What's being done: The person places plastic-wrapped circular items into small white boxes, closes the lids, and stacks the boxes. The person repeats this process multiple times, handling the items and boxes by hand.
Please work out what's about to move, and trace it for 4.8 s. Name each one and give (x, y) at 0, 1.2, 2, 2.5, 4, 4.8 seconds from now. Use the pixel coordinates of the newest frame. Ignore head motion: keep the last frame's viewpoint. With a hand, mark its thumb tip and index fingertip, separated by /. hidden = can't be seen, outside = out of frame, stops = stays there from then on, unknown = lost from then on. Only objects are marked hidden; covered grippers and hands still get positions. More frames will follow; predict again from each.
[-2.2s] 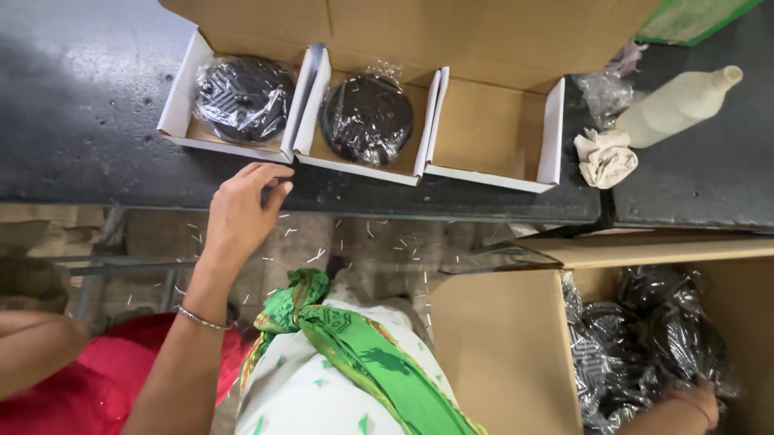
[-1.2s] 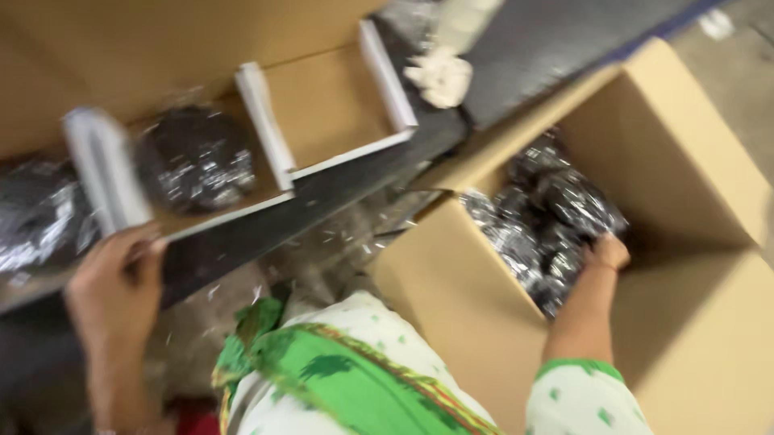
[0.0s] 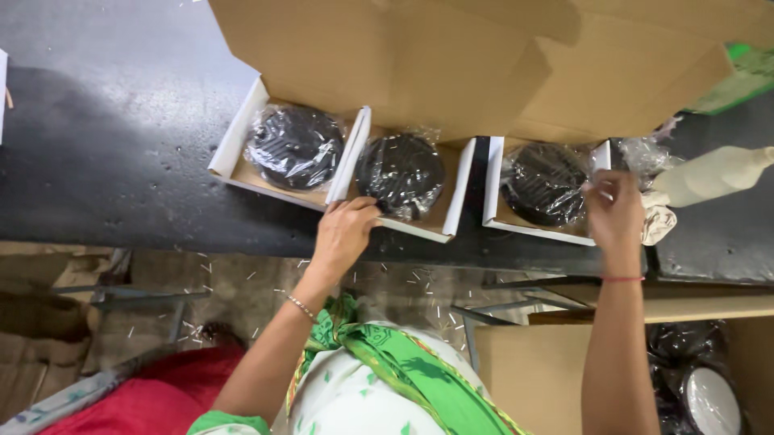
small white cardboard box: (405, 179) (423, 186) (416, 188) (415, 198) (436, 103) (447, 102)
plastic-wrapped black disc: (544, 184) (583, 195) stops
left hand: (374, 221)/(376, 215) (380, 56)/(365, 20) (357, 161)/(373, 124) (346, 206)/(358, 192) (370, 22)/(358, 35) (384, 66)/(382, 25)
right hand: (584, 188)/(600, 179) (527, 91)/(554, 81) (496, 192)/(495, 162) (476, 252)/(471, 221) (532, 74)/(536, 70) (522, 104)/(539, 64)

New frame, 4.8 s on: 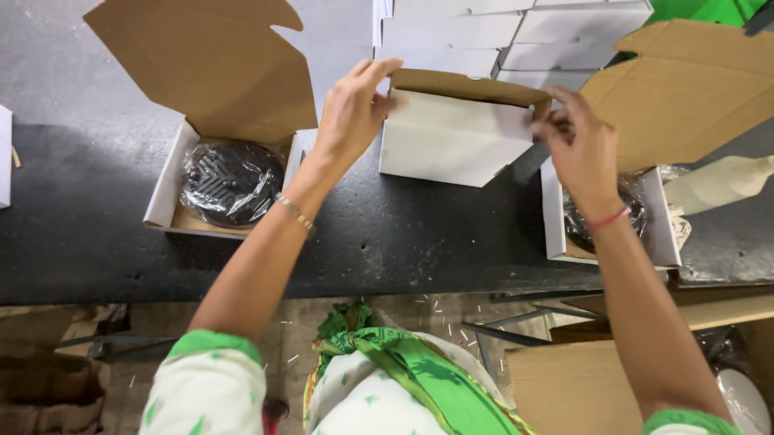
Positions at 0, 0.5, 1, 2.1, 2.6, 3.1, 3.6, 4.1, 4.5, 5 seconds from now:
small white cardboard box: (457, 130) (451, 131) (434, 152) hidden hidden hidden hidden hidden hidden hidden
small white cardboard box: (227, 175) (227, 175) (227, 175) (226, 173) (385, 208) (394, 211) (395, 227) (394, 213) (389, 136) (394, 126)
left hand: (399, 102)/(397, 65) (389, 122)/(393, 109) (411, 169)/(404, 120) (291, 228)/(279, 205) (411, 232)/(392, 206) (340, 158)/(316, 119) (351, 295)/(345, 247) (352, 277)/(344, 240) (332, 116)/(311, 96) (318, 70)/(314, 72)
right hand: (533, 129)/(547, 92) (525, 141)/(527, 137) (466, 177)/(467, 120) outside (465, 154)/(482, 109) (458, 146)/(473, 124) (462, 273)/(450, 225) (461, 266)/(453, 217) (461, 106)/(478, 84) (481, 81)/(482, 80)

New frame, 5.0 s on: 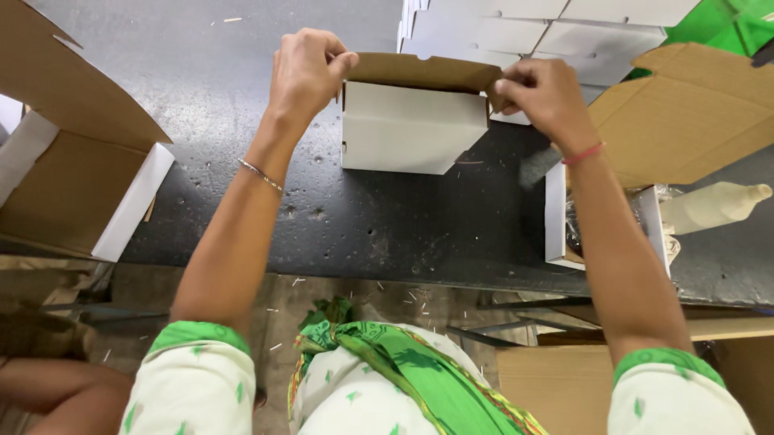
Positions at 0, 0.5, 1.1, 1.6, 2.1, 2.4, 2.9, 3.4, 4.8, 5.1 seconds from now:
small white cardboard box: (414, 118) (407, 113) (417, 99) (423, 91) (419, 90) (425, 78) (420, 49) (405, 106) (357, 33) (380, 58)
plastic-wrapped black disc: (577, 226) (577, 226) (577, 226) (577, 226) (577, 226) (577, 226) (577, 226) (577, 226) (577, 226) (613, 206)
left hand: (351, 56)/(346, 58) (357, 55)/(352, 56) (356, 43)/(351, 50) (350, 48)/(350, 49) (349, 131)/(357, 42) (346, 121)/(355, 61) (350, 102)/(354, 78) (418, 129)/(411, 72) (345, 124)/(334, 77) (350, 105)/(329, 61)
right hand: (501, 85)/(501, 85) (501, 91)/(502, 78) (499, 91)/(496, 78) (496, 96)/(497, 79) (494, 101)/(497, 78) (485, 142)/(495, 84) (487, 118)/(483, 98) (461, 178)/(453, 175) (485, 241)/(487, 230) (551, 227)/(561, 215)

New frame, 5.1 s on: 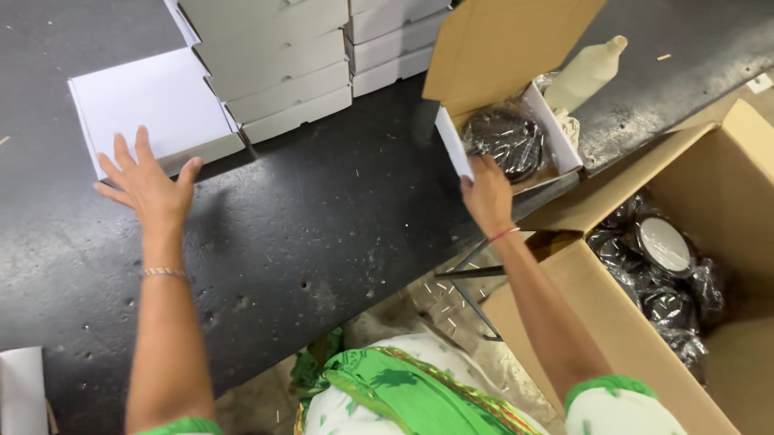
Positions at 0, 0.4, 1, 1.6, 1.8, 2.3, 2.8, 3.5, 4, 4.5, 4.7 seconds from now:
small white cardboard box: (508, 137) (361, 202) (367, 207) (366, 213) (369, 215) (373, 211) (376, 209) (453, 119) stops
plastic-wrapped black disc: (504, 143) (362, 217) (368, 221) hidden hidden hidden hidden hidden hidden hidden hidden
left hand: (203, 166)/(145, 133) (262, 158)/(206, 126) (281, 210)/(272, 175) (349, 289)/(327, 255) (355, 289)/(332, 258) (360, 280)/(333, 250) (363, 281)/(343, 259) (402, 98)/(382, 77) (383, 68)/(374, 74) (381, 67)/(374, 73) (387, 76)/(383, 78)
right hand: (465, 174)/(468, 158) (382, 170)/(399, 155) (426, 148)/(414, 124) (439, 244)/(418, 196) (446, 244)/(418, 195) (446, 238)/(415, 191) (451, 232)/(428, 193) (516, 71)/(526, 44) (528, 53)/(527, 55) (526, 59)/(527, 58) (529, 66)/(524, 42)

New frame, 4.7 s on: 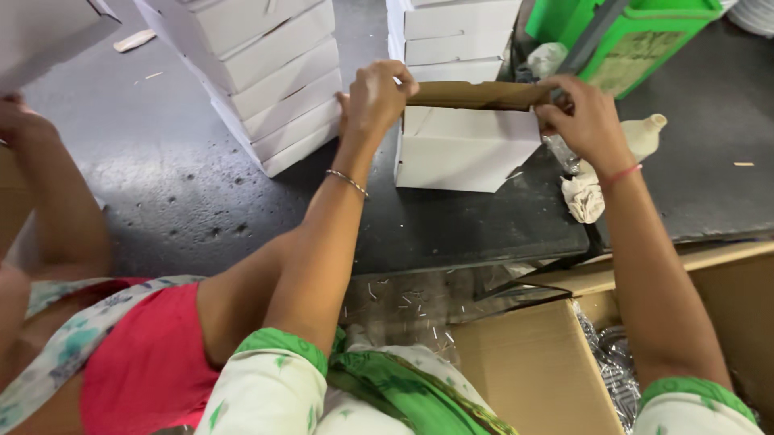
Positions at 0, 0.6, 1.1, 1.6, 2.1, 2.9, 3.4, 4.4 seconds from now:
small white cardboard box: (466, 139) (469, 135) (466, 135) (469, 142) (461, 143) (469, 144) (484, 145) (248, 159)
left hand: (413, 88)/(410, 89) (398, 57)/(403, 56) (419, 124)/(411, 70) (404, 144)/(410, 95) (405, 140)/(404, 128) (482, 109)/(467, 90) (489, 114)/(469, 90) (253, 216)/(241, 178)
right hand: (540, 109)/(543, 89) (539, 110)/(546, 87) (538, 110)/(546, 87) (531, 149)/(543, 95) (536, 149)/(530, 128) (457, 229)/(455, 227) (400, 166)/(406, 162) (427, 283)/(419, 275)

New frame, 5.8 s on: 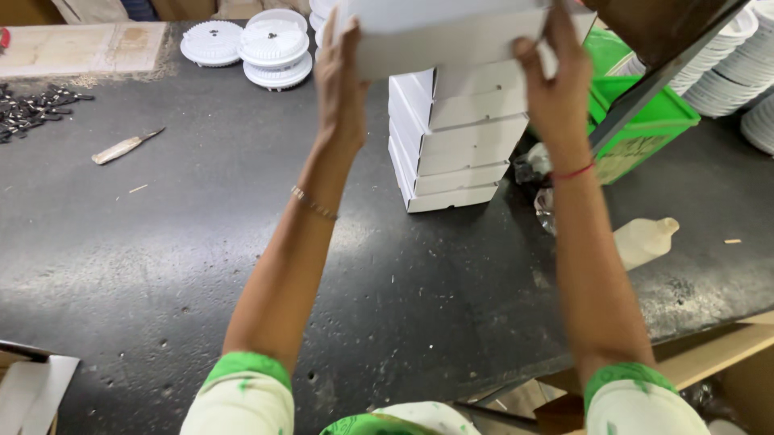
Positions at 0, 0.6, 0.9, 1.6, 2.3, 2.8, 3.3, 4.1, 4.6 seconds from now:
small white cardboard box: (441, 34) (514, 48) hidden hidden hidden hidden hidden hidden hidden
stack of closed white boxes: (460, 133) (460, 133) (460, 133) (453, 113) (370, 166) (291, 176) (253, 177) outside hidden
nested empty open white boxes: (30, 393) (30, 393) (30, 393) (30, 393) (30, 393) outside outside hidden hidden
left hand: (354, 26)/(338, 4) (462, 27)/(447, 47) (422, 60)/(394, 48) (406, 152)/(410, 148) (286, 271)/(251, 250) (73, 395)/outside (68, 429)/(64, 430) unknown

